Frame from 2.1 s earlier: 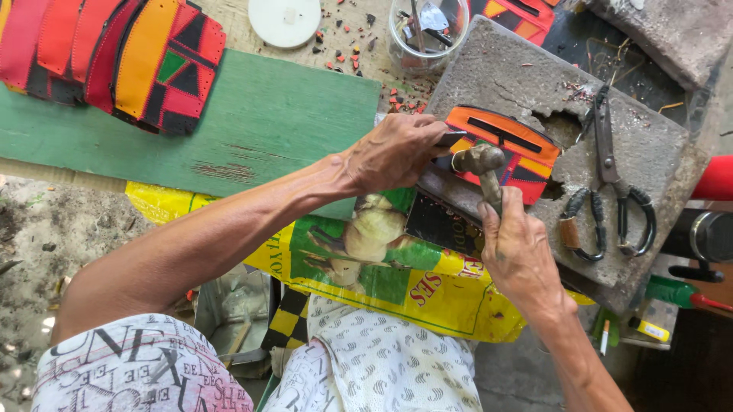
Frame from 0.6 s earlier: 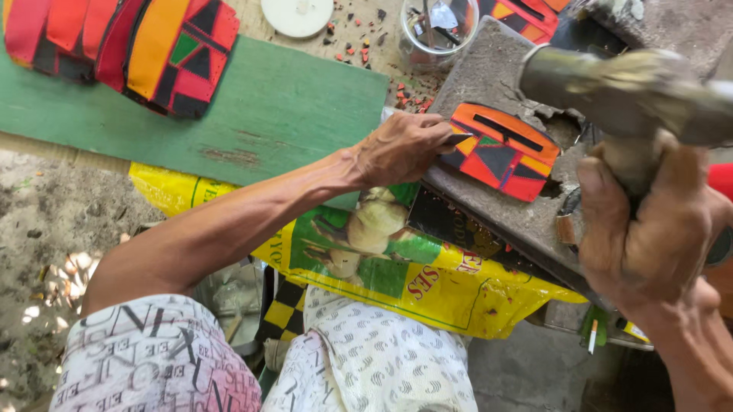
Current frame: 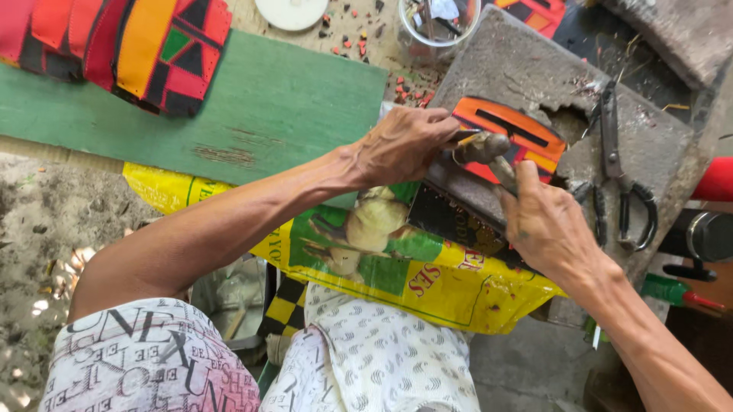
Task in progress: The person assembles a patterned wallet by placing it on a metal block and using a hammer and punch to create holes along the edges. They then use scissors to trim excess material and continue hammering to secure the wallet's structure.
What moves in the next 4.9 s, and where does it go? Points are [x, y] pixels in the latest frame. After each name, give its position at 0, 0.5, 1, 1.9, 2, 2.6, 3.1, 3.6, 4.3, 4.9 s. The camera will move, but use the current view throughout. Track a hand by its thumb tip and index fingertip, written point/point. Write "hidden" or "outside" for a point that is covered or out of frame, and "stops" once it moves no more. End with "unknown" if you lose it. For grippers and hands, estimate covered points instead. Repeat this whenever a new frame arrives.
ball-peen hammer: [486, 151] [487, 147] [491, 145] [492, 143] [491, 144] [495, 143] [494, 144] [496, 142] [556, 90] [676, 97]
flat metal punch: [460, 135] [445, 79] [483, 79] [452, 100] [453, 99] [455, 97] [454, 97] [468, 119] [463, 126] [466, 131]
patterned leather wallet panel with slot: [506, 142] [506, 142] [498, 162] [497, 160] [497, 160] [498, 159] [497, 159] [499, 168] stops
left hand: [431, 158]/[445, 139] [433, 100]/[443, 99] [486, 94]/[481, 85] [456, 121]/[456, 104] [456, 121]/[455, 103] [457, 121]/[448, 110] [459, 118]/[449, 108] [453, 135]/[454, 128] [456, 138]/[454, 134] [453, 139]/[452, 134]
right hand: [506, 195]/[525, 183] [505, 192]/[525, 179] [503, 189]/[527, 182] [503, 188]/[526, 179] [503, 188]/[526, 179] [508, 190]/[530, 181] [506, 189]/[530, 180] [507, 189]/[526, 175] [559, 148]/[584, 139] [566, 164]/[589, 156]

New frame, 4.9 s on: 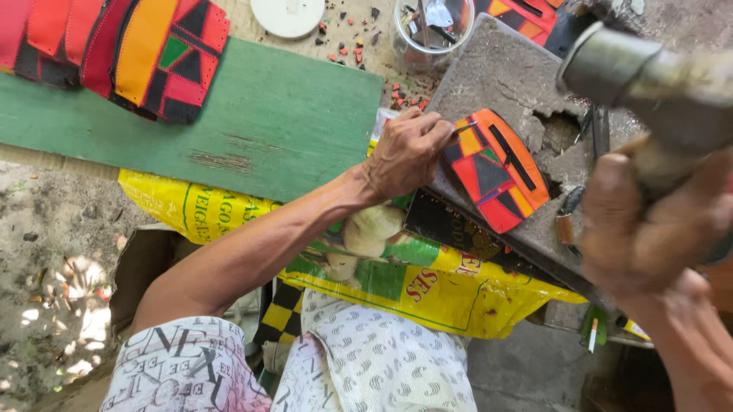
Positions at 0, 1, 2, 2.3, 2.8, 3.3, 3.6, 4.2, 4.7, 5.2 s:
ball-peen hammer: [664, 92] [490, 146] [499, 140] [499, 139] [527, 147] [503, 136] [497, 142] stops
flat metal punch: [462, 128] hidden [456, 120] [457, 105] hidden hidden hidden [472, 95] [478, 100] [484, 107]
patterned leather wallet panel with slot: [496, 171] [496, 171] [494, 159] [494, 158] [497, 109] [499, 114] [500, 109] [515, 93] stops
left hand: [449, 137]/[448, 132] [404, 95]/[409, 68] [448, 130]/[439, 117] [447, 128]/[441, 116] [501, 46]/[507, 40] [506, 57]/[509, 52] [496, 43]/[517, 30] [475, 104]/[472, 102] [476, 115]/[473, 105] [474, 123]/[476, 107]
right hand: [559, 159]/[582, 150] [512, 184]/[534, 178] [511, 182]/[529, 171] [510, 181]/[529, 171] [529, 187]/[544, 184] [512, 177]/[533, 176] [510, 184]/[532, 180] stops

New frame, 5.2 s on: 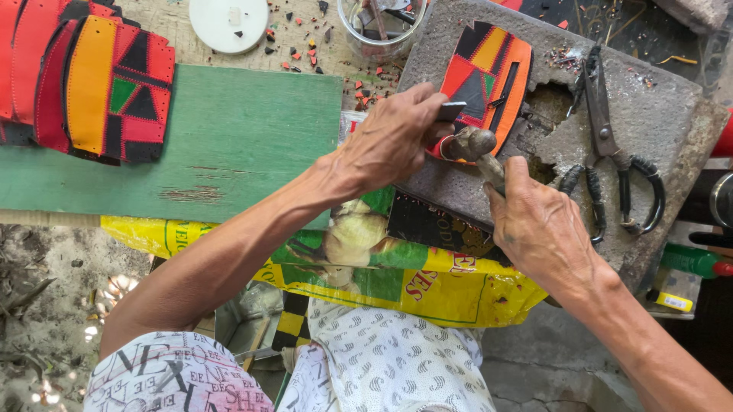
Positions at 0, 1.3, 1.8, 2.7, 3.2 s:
ball-peen hammer: [472, 147] [556, 79] [574, 76] [522, 110] [483, 135]
flat metal punch: [450, 112] [457, 123] [458, 129] [453, 119] [466, 111]
left hand: [442, 130]/[441, 113] [441, 142]/[443, 129] [436, 146]/[442, 134] [430, 152]/[435, 135] [424, 117]/[432, 120]
right hand: [494, 193]/[513, 184] [571, 153]/[605, 151] [577, 168]/[612, 149] [540, 170]/[569, 164] [509, 190]/[534, 176]

